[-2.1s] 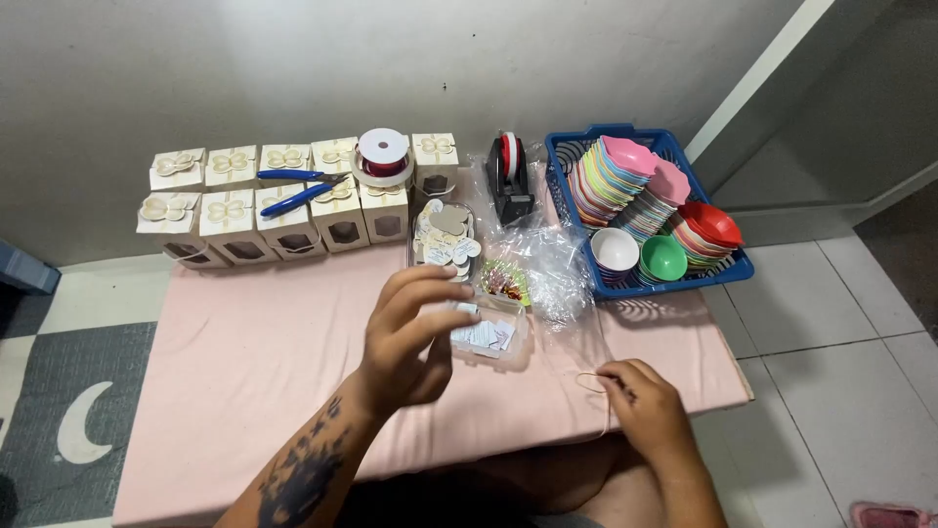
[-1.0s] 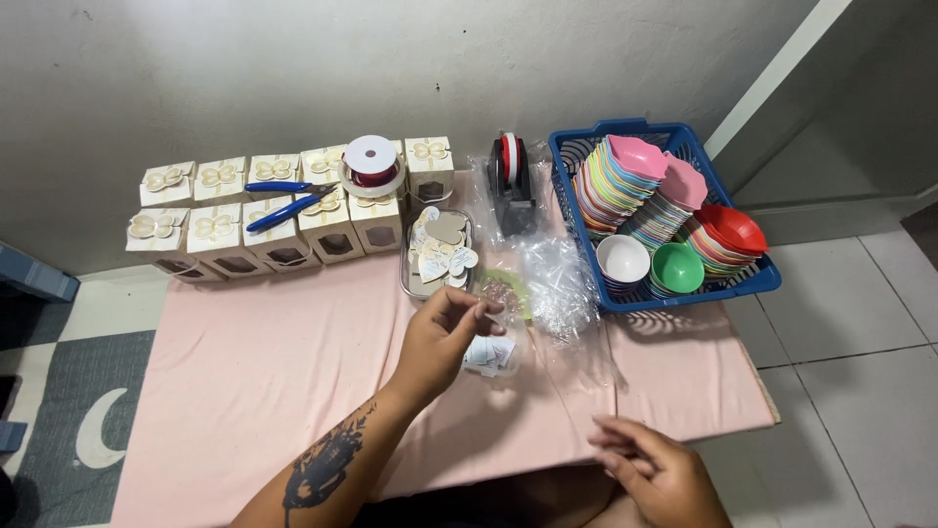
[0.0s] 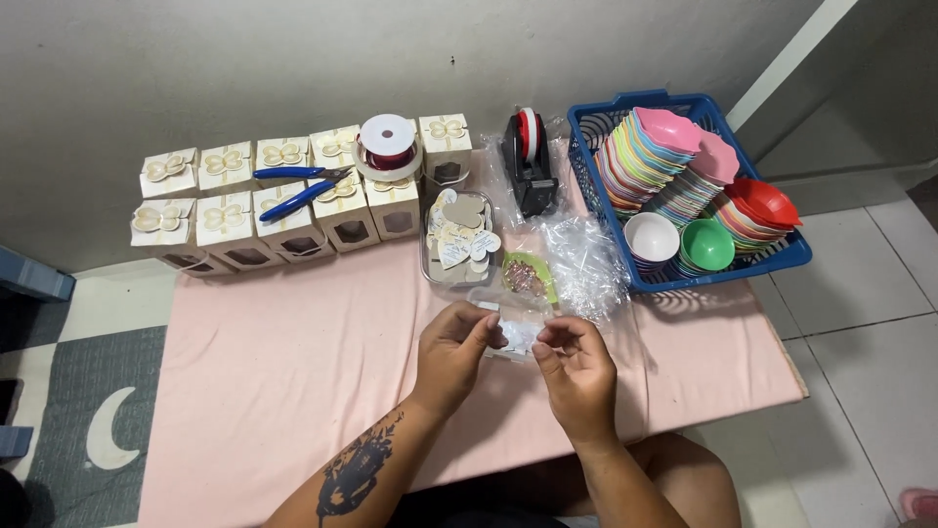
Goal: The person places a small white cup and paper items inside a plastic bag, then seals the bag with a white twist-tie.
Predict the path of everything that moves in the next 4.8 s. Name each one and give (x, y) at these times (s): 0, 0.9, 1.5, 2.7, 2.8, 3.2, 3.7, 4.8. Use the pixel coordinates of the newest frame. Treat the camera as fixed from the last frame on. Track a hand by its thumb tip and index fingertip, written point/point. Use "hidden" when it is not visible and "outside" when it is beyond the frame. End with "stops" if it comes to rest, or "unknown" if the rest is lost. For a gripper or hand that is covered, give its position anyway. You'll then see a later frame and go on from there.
small clear plastic bag: (513, 329) (504, 332) (501, 350) (495, 317) (487, 318) (466, 312) (472, 309) (496, 314)
small white cup: (651, 238) (651, 238) (651, 238) (665, 226) (670, 229) (536, 357) (499, 338) (512, 325)
left hand: (495, 319)/(495, 330) (481, 309)/(500, 318) (481, 331)/(499, 271) (478, 308)/(475, 264) (466, 302)/(472, 265) (436, 288)/(466, 260) (444, 285)/(468, 262) (480, 316)/(522, 289)
right hand: (538, 345)/(547, 326) (547, 353)/(538, 360) (496, 385)/(488, 357) (662, 249)/(657, 242) (666, 256)/(659, 253) (561, 386)/(548, 382) (516, 363)/(509, 363) (517, 352)/(511, 350)

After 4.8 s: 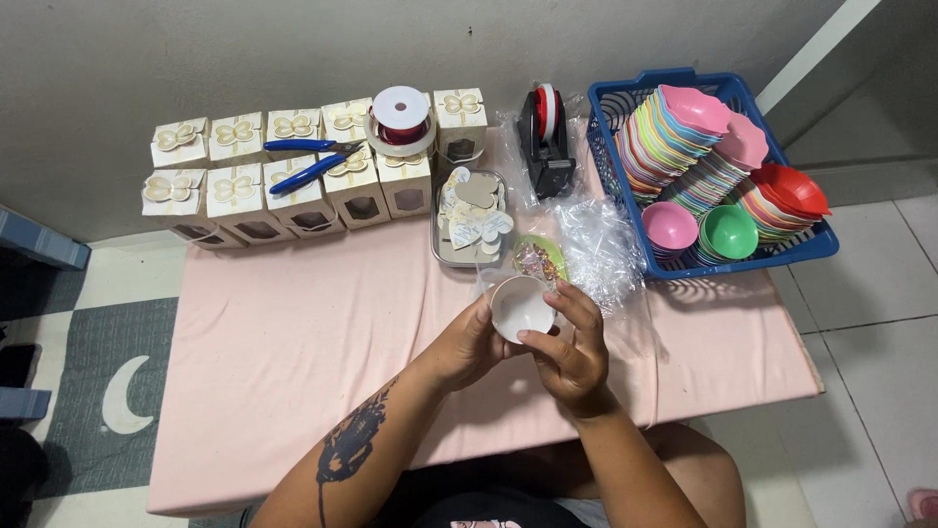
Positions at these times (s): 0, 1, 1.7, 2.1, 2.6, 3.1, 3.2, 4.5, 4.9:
small clear plastic bag: (506, 298) (513, 305) (515, 307) (521, 310) (506, 311) (513, 313) (516, 315) (514, 312) (468, 283)
small white cup: (522, 309) (510, 309) (508, 308) (514, 311) (492, 297) (503, 306) (506, 309) (496, 304) (451, 269)
left hand: (489, 299)/(533, 272) (526, 342)/(504, 262) (529, 329)/(501, 255) (540, 350)/(506, 256) (484, 286)/(488, 249) (498, 305)/(493, 250) (502, 310)/(495, 252) (526, 327)/(484, 243) (483, 282)/(440, 226)
right hand: (526, 336)/(520, 334) (523, 341)/(519, 333) (520, 338)/(533, 314) (530, 349)/(550, 318) (534, 327)/(534, 323) (521, 333)/(530, 325) (523, 335)/(526, 328) (540, 328)/(544, 329) (530, 319)/(529, 311)

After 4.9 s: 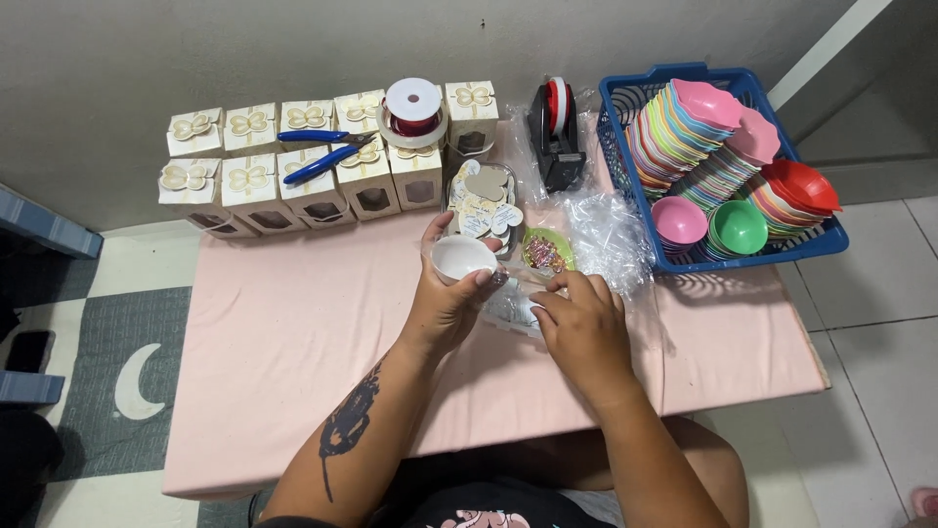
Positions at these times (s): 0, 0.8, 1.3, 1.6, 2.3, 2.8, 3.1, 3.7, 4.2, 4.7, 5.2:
small clear plastic bag: (478, 274) (485, 279) (481, 276) (465, 267) (486, 280) (503, 291) (515, 298) (514, 298) (514, 298) (518, 295) (522, 290)
small white cup: (462, 260) (467, 260) (460, 257) (444, 253) (465, 263) (484, 274) (499, 281) (499, 288) (500, 290) (503, 288) (511, 280)
small white paper slip: hidden hidden (528, 293) (531, 298) (530, 299) (536, 296) (525, 293) (510, 305) (509, 306) (510, 303) (513, 280)
left hand: (493, 274)/(450, 218) (494, 274)/(458, 221) (486, 269)/(452, 219) (468, 256)/(432, 217) (481, 269)/(457, 223) (474, 262)/(478, 232) (498, 276)/(497, 245) (497, 291)/(495, 239) (497, 289)/(501, 238) (502, 297)/(491, 230) (514, 293)/(505, 240)
right hand: (538, 311)/(537, 303) (537, 308)/(532, 295) (550, 294)/(542, 276) (547, 305)/(540, 294) (529, 312)/(529, 309) (533, 309)/(526, 304) (544, 312)/(543, 307) (506, 316)/(503, 301) (514, 310)/(500, 301) (513, 323)/(503, 307) (528, 306)/(527, 292)

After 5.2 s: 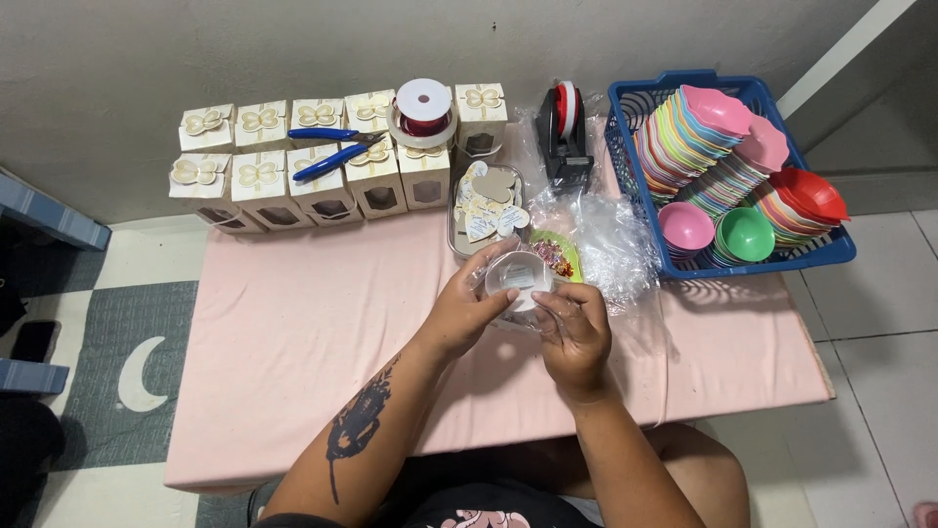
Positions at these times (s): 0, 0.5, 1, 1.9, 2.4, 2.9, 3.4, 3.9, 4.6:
small white cup: (517, 280) (506, 270) (531, 286) (528, 288) (538, 298) (526, 299) (523, 298) (525, 305) (488, 280)
small white paper slip: (519, 280) (508, 274) (533, 287) (530, 288) (536, 298) (526, 303) (523, 304) (525, 308) hidden
left hand: (519, 294)/(512, 241) (489, 255)/(482, 236) (518, 284)/(516, 247) (529, 296)/(518, 251) (543, 317)/(537, 255) (517, 280)/(527, 249) (515, 280)/(524, 253) (551, 338)/(540, 260) (474, 270)/(500, 252)
right hand: (534, 306)/(533, 293) (571, 307)/(559, 289) (561, 294)/(568, 293) (558, 298)/(569, 292) (575, 293)/(569, 303) (579, 294)/(571, 287) (588, 294)/(573, 285) (571, 293)/(566, 290) (530, 341)/(535, 306)

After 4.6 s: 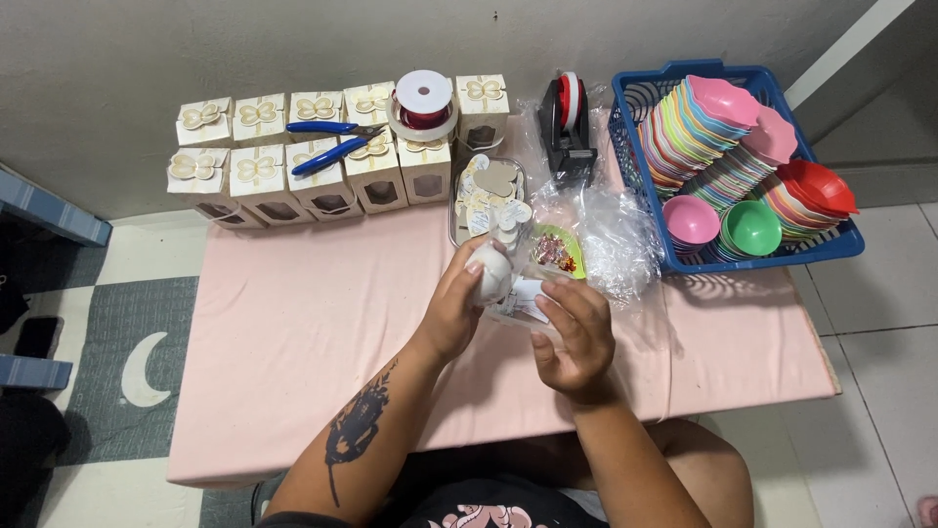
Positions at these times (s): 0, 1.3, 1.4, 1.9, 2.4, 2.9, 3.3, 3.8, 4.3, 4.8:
small clear plastic bag: (516, 290) (535, 295) (535, 296) (527, 295) (518, 294) (501, 269) (518, 279) (508, 266) stops
small white cup: (490, 274) (508, 295) (509, 296) (513, 299) (508, 301) (487, 281) (501, 290) (488, 279) stops
left hand: (475, 264)/(501, 246) (521, 298)/(529, 265) (527, 305)/(533, 268) (529, 308)/(541, 277) (533, 314)/(539, 284) (505, 278)/(510, 245) (519, 291)/(526, 262) (500, 272)/(507, 254) stops
right hand: (532, 336)/(536, 301) (532, 332)/(554, 285) (536, 333)/(558, 283) (538, 309)/(558, 282) (533, 289)/(547, 281) (522, 273)/(539, 243) (540, 260)/(544, 257) (519, 271)/(527, 261) (527, 269)/(534, 270) (528, 273)/(533, 229)

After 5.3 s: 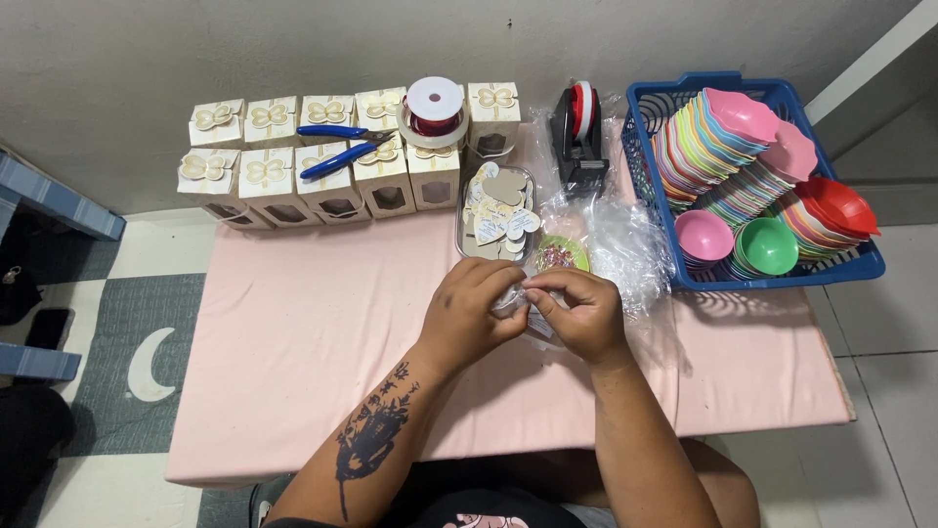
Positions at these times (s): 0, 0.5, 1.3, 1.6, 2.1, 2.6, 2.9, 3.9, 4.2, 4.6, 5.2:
left hand: (530, 303)/(527, 275) (523, 302)/(529, 269) (513, 295)/(512, 285) (512, 293)/(515, 283) (509, 294)/(511, 281) (508, 292)/(509, 282) (510, 293)/(506, 287) (519, 298)/(520, 279) (519, 293)/(524, 273) (517, 292)/(525, 269) (512, 293)/(513, 272)

